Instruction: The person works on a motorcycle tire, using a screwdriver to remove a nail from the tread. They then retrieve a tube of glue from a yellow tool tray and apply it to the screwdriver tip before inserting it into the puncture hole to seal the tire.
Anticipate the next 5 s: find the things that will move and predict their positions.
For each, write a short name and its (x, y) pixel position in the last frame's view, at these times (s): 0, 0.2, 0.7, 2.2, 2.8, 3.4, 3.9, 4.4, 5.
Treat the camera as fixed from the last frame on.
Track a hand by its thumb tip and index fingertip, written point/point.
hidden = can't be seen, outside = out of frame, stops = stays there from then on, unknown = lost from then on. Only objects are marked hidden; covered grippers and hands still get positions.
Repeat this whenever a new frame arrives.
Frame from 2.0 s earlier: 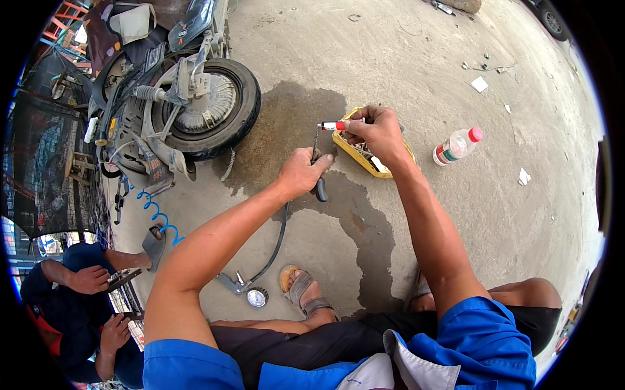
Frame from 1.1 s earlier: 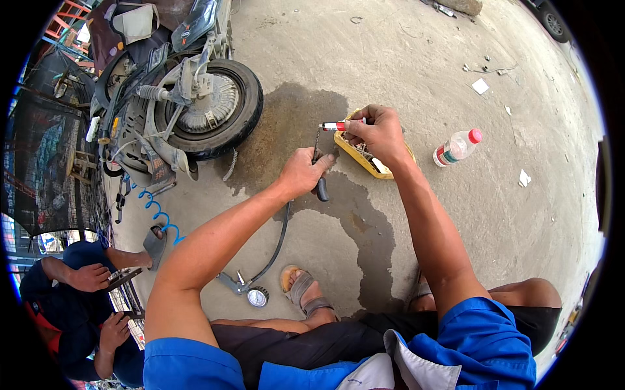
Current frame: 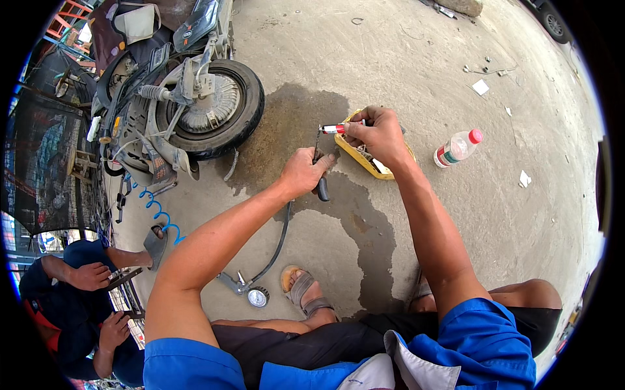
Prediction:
red and white glue tube: (338, 129) (339, 125) (338, 129) (335, 135) (329, 134) (332, 134) (334, 134) (348, 139) (380, 157)
black T-handle tire repair tool: (318, 171) (319, 171) (319, 171) (302, 150) (298, 147) (296, 147) (300, 148) (307, 155) (305, 148)
left hand: (334, 157)/(324, 169) (334, 158)/(324, 169) (334, 157)/(326, 168) (313, 126)/(311, 139) (312, 126)/(312, 132) (312, 129)/(311, 129) (314, 128)/(312, 136) (319, 133)/(318, 142) (298, 118)/(304, 133)
right hand: (349, 125)/(352, 127) (349, 122)/(352, 122) (348, 124)/(352, 125) (346, 128)/(349, 131) (344, 129)/(346, 131) (344, 129)/(346, 132) (344, 129)/(346, 133) (359, 135)/(360, 138) (319, 177)/(320, 146)

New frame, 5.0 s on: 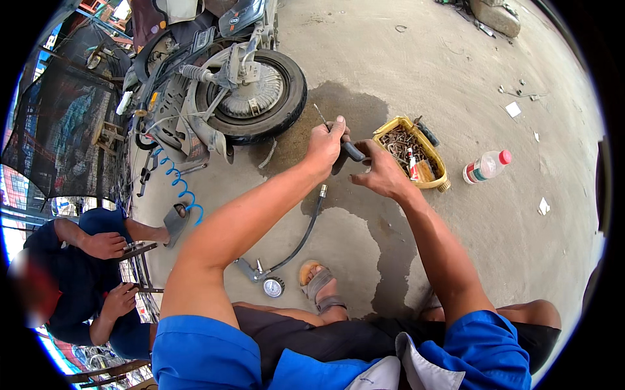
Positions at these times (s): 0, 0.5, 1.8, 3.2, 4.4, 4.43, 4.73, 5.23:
black T-handle tire repair tool: (345, 146) (338, 146) (338, 151) (328, 143) (334, 151) (331, 151) (309, 162) (298, 161)
left hand: (341, 117)/(345, 132) (311, 125)/(320, 140) (277, 140)/(278, 154) (282, 144)/(277, 150) (336, 199)/(333, 204) (336, 201)/(335, 204) (286, 170)/(290, 167) (255, 125)/(263, 133)
right hand: (354, 176)/(359, 147) (328, 155)/(329, 140) (332, 159)/(332, 152) (318, 151)/(319, 156) (325, 155)/(323, 157) (323, 156)/(322, 159) (302, 165)/(305, 157) (291, 165)/(294, 159)

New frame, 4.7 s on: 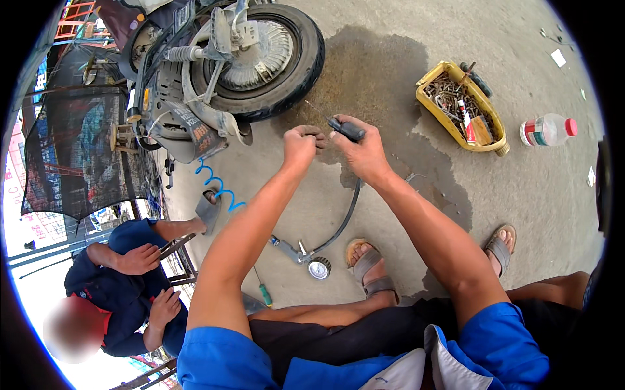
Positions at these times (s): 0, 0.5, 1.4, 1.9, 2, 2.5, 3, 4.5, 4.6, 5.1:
black T-handle tire repair tool: (342, 128) (328, 127) (327, 128) (326, 128) (326, 129) (325, 131) (325, 129) (312, 131) (310, 128) (333, 127)
left hand: (316, 138)/(320, 133) (269, 93)/(281, 99) (271, 94)/(280, 99) (271, 94)/(281, 99) (270, 94)/(281, 99) (270, 93)/(282, 97) (271, 91)/(272, 95) (275, 91)/(275, 95) stops
right hand: (333, 134)/(335, 122) (320, 134)/(323, 125) (318, 134)/(321, 124) (315, 134)/(318, 125) (314, 132)/(317, 126) (313, 126)/(314, 124) (322, 118)/(320, 124) (305, 131)/(309, 119) (307, 132)/(312, 121) (328, 113)/(331, 119)

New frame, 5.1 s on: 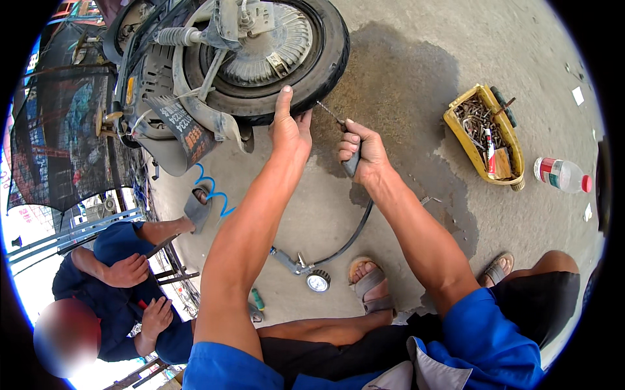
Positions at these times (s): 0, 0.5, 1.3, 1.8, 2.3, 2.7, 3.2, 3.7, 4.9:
black T-handle tire repair tool: (350, 136) (332, 133) (354, 133) (369, 111) (357, 129) (361, 121) (337, 144) (348, 130) (330, 146)
left hand: (288, 90)/(283, 92) (292, 86)/(287, 90) (291, 88)/(286, 90) (291, 88)/(286, 90) (290, 89)/(286, 91) (290, 89)/(285, 91) (290, 91)/(286, 92) (296, 86)/(292, 88) (295, 86)/(295, 87)
right hand: (346, 120)/(349, 127) (331, 133)/(332, 123) (336, 126)/(339, 123) (349, 100)/(351, 105) (338, 125)/(338, 122) (339, 122)/(340, 114) (340, 124)/(333, 130) (339, 123)/(341, 116) (340, 141)/(339, 111)

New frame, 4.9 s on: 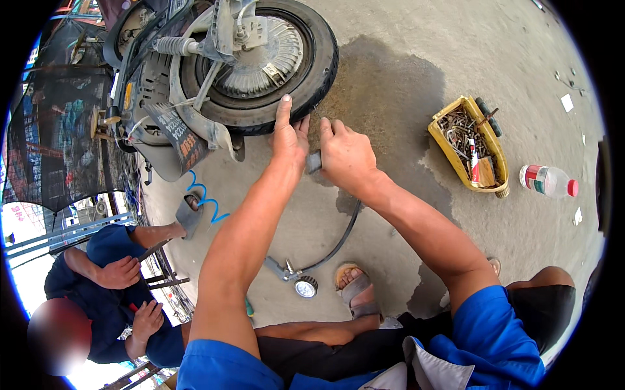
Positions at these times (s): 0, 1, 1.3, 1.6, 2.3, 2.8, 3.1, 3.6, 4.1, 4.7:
black T-handle tire repair tool: (317, 156) (334, 122) (353, 133) (348, 135) (325, 132) (342, 133) (343, 133) (344, 134) (347, 124) (339, 133)
right hand: (328, 152)/(327, 122) (337, 124)/(335, 115) (346, 122)/(339, 124) (347, 123)/(341, 128) (320, 140)/(320, 134) (326, 131)/(323, 127) (330, 121)/(325, 122) (359, 121)/(361, 116) (327, 128)/(326, 126) (358, 133)/(364, 115)

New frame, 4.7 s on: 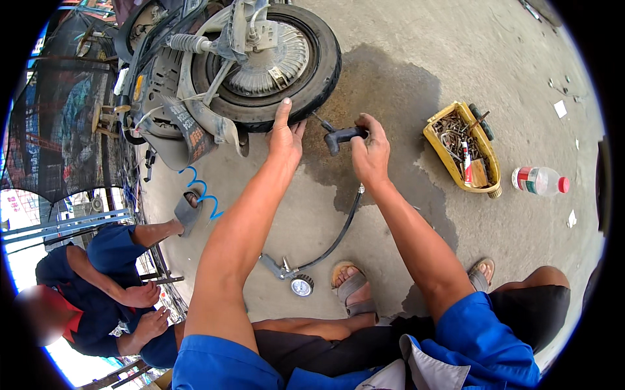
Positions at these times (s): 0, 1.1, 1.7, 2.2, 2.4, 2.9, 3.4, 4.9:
black T-handle tire repair tool: (338, 135) (329, 136) (328, 131) (329, 128) (321, 137) (329, 136) (326, 133) (335, 143)
right hand: (356, 135)/(363, 119) (335, 146)/(340, 112) (325, 111)/(312, 118) (311, 137)/(317, 134) (332, 151)/(322, 142) (339, 115)/(330, 118) (325, 153)/(326, 141) (336, 125)/(330, 125)

